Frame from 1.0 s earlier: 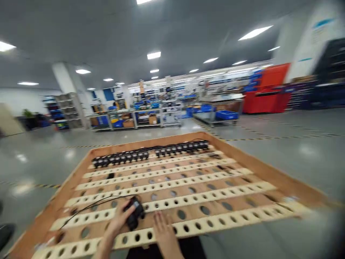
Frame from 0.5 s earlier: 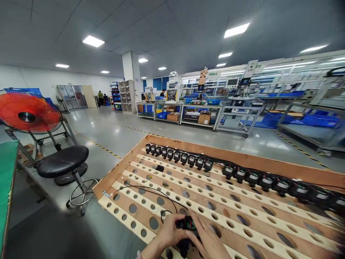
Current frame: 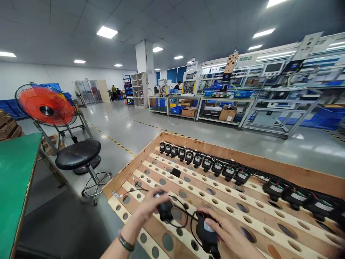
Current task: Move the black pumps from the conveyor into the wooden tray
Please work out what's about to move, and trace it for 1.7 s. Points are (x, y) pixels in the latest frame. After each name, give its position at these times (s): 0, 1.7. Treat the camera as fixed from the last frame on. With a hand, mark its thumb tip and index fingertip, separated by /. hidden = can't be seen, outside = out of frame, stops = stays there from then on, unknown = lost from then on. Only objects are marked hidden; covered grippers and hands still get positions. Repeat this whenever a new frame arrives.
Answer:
black pump with cable: (165, 209) (158, 154)
left hand: (169, 195)/(167, 193) (156, 156)/(161, 147)

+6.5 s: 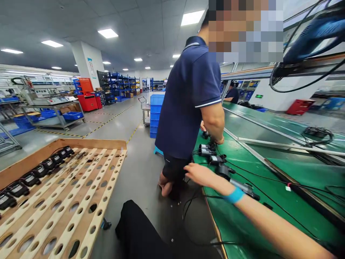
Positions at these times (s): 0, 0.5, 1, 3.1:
black pump with cable: (245, 191) (245, 191) (264, 200) hidden
right hand: (187, 175)/(185, 173) (264, 198)/(265, 201) unknown

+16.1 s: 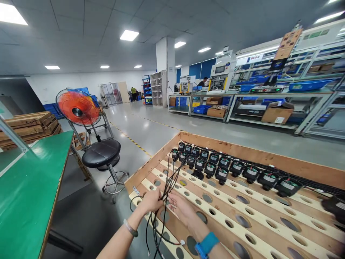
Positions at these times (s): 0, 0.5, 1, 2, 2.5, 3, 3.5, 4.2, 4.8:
bundle of black cables: (164, 196) (174, 197) (176, 166) hidden hidden hidden (277, 202) (279, 204) (284, 202)
left hand: (163, 205)/(162, 200) (168, 193)/(176, 192) (163, 170)/(168, 161) (193, 151)/(187, 144) (193, 152)/(189, 150) stops
right hand: (167, 193)/(169, 191) (171, 189)/(169, 197) (168, 160)/(170, 159) unknown

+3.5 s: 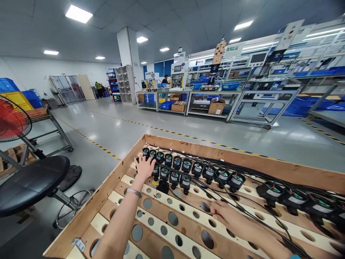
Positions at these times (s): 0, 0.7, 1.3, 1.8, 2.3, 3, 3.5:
bundle of black cables: (229, 201) (230, 202) (234, 201) (240, 204) (249, 208) (259, 214) hidden
left hand: (154, 160)/(153, 157) (153, 160)/(152, 158) (153, 160)/(152, 158) (153, 160)/(152, 156) (182, 171)/(180, 163) (183, 175)/(189, 173) (186, 179)/(187, 171)
right hand: (215, 211)/(215, 217) (207, 209)/(212, 216) (226, 223)/(223, 222) unknown

